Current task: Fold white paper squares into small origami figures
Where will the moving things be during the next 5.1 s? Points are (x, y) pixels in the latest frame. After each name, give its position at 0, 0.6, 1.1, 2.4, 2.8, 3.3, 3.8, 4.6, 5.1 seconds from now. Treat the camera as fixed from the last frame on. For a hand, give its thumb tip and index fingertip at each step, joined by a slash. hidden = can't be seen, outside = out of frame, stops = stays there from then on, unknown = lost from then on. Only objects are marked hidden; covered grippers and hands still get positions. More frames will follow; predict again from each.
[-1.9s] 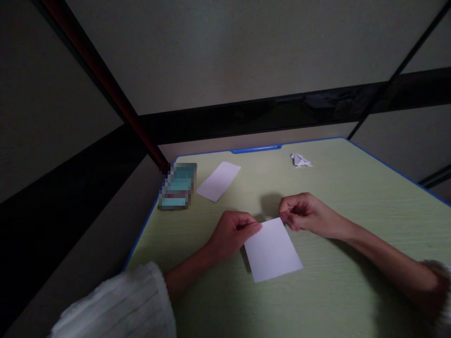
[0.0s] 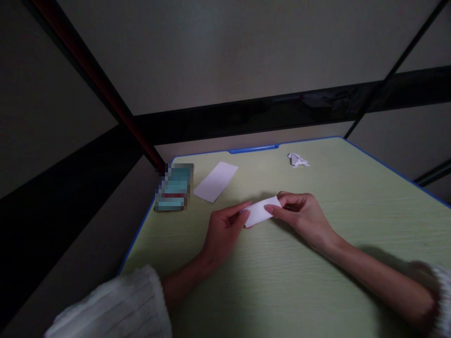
white folded paper sheet: (261, 211) (260, 211) (258, 213) (260, 218) (261, 219) (260, 213) (262, 219) (256, 214) (264, 230)
left hand: (250, 212)/(252, 202) (255, 215)/(253, 202) (255, 215)/(251, 200) (264, 226)/(256, 222) (263, 231)/(254, 229) (265, 233)/(256, 228) (267, 241)/(256, 235) (263, 230)/(257, 207) (254, 222)/(253, 235)
right hand: (266, 207)/(276, 218) (265, 206)/(277, 218) (265, 209)/(283, 212) (261, 219)/(284, 209) (262, 219)/(283, 206) (256, 224)/(270, 196) (296, 178)/(317, 168) (272, 219)/(263, 214) (265, 219)/(269, 233)

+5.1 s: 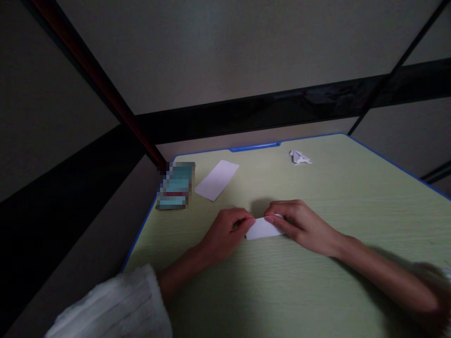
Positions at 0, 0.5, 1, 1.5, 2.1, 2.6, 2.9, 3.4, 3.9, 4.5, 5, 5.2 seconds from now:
white folded paper sheet: (264, 228) (270, 244) (286, 197) (268, 237) (264, 233) (259, 227) (258, 221) (261, 242) (277, 223) (265, 221) (257, 230) (236, 201)
left hand: (255, 220)/(254, 234) (261, 233)/(255, 246) (247, 219)/(247, 231) (261, 227)/(249, 242) (253, 221)/(241, 236) (246, 216)/(235, 232) (251, 215)/(240, 233) (261, 227)/(248, 243) (252, 226)/(248, 242) (249, 208)/(244, 222) (240, 205)/(236, 220) (219, 194)/(218, 206)
right hand: (265, 217)/(269, 231) (266, 228)/(274, 241) (288, 188)/(293, 198) (262, 226)/(269, 237) (270, 222)/(277, 231) (277, 214)/(280, 219) (267, 203)/(270, 208) (258, 224)/(276, 236) (276, 198)/(294, 215) (272, 204)/(282, 221) (266, 223)/(277, 233) (273, 219)/(283, 228)

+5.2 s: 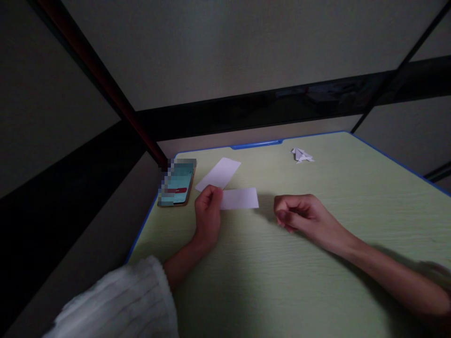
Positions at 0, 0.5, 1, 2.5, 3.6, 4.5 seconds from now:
white folded paper sheet: (238, 198) (263, 211) (269, 215) (264, 217) (254, 205) (260, 206)
left hand: (221, 191)/(220, 203) (245, 203)/(244, 199) (267, 230)/(260, 227) (260, 212)/(249, 202) (248, 202)/(241, 201) (269, 234)/(256, 216)
right hand: (276, 216)/(286, 225) (270, 205)/(283, 219) (271, 203)/(281, 213) (265, 216)/(265, 219) (265, 214)/(278, 220) (268, 224)/(278, 217)

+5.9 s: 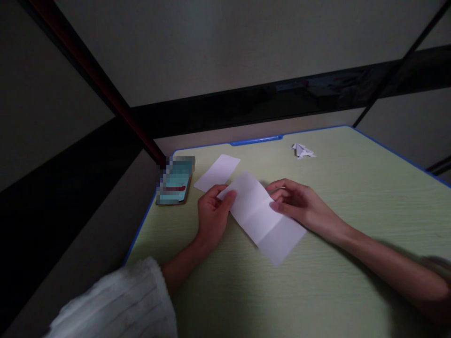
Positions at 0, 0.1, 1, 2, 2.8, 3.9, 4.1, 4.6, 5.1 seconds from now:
white folded paper sheet: (262, 218) (264, 224) (267, 215) (258, 207) (263, 208) (267, 211) (266, 210) (266, 211) (271, 218)
left hand: (237, 192)/(234, 191) (242, 195)/(239, 195) (242, 205)/(254, 207) (258, 212)/(255, 204) (250, 215)/(273, 206) (253, 219)/(275, 206) (250, 218)/(274, 204) (252, 218)/(277, 204) (270, 233)/(265, 198)
right hand: (270, 206)/(267, 193) (267, 209)/(269, 205) (277, 187)/(272, 190) (264, 207)/(277, 214) (274, 190)/(275, 202) (270, 202)/(277, 215) (270, 200)/(275, 212) (277, 191)/(278, 212) (272, 195)/(280, 215)

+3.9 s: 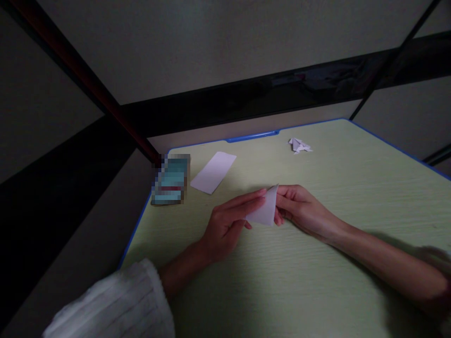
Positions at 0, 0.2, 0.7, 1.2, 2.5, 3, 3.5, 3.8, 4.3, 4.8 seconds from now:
white folded paper sheet: (263, 207) (262, 207) (262, 208) (267, 215) (268, 235) (266, 236) (268, 233) (268, 234) stops
left hand: (249, 217)/(270, 202) (246, 215)/(269, 201) (248, 216)/(273, 201) (266, 230)/(260, 194) (279, 260)/(286, 242) (281, 227)/(286, 247) (282, 226)/(288, 261) (283, 226)/(289, 261) (282, 232)/(289, 258) (286, 242)/(288, 259)
right hand: (266, 198)/(274, 212) (266, 197)/(271, 209) (272, 187)/(274, 209) (267, 191)/(276, 211) (255, 210)/(265, 225) (258, 214)/(258, 223) (261, 209)/(262, 222) (260, 210)/(262, 222) (260, 208)/(258, 221) (258, 211)/(262, 224)

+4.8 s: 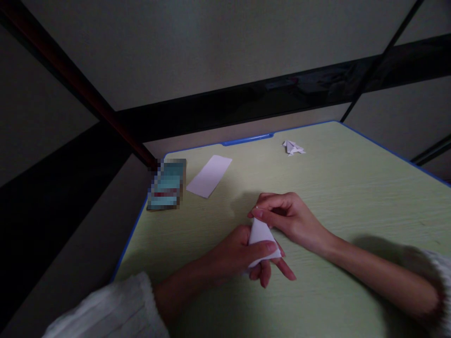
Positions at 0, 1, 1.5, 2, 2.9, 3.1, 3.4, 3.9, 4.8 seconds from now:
white folded paper sheet: (262, 239) (260, 237) (262, 238) (261, 240) (255, 221) (258, 218) (258, 216) (256, 210) (258, 211)
left hand: (280, 244)/(282, 260) (282, 244)/(279, 262) (284, 247)/(279, 265) (283, 251)/(283, 266) (255, 228)/(259, 230) (266, 236)/(258, 203) (252, 206)/(248, 213) (248, 205)/(249, 213) (246, 207)/(252, 198)
right hand: (252, 213)/(256, 226) (247, 225)/(260, 234) (252, 219)/(265, 235) (244, 226)/(261, 233) (248, 230)/(252, 231) (260, 215)/(268, 218) (260, 212)/(264, 199) (257, 196)/(271, 216) (259, 194)/(271, 214)

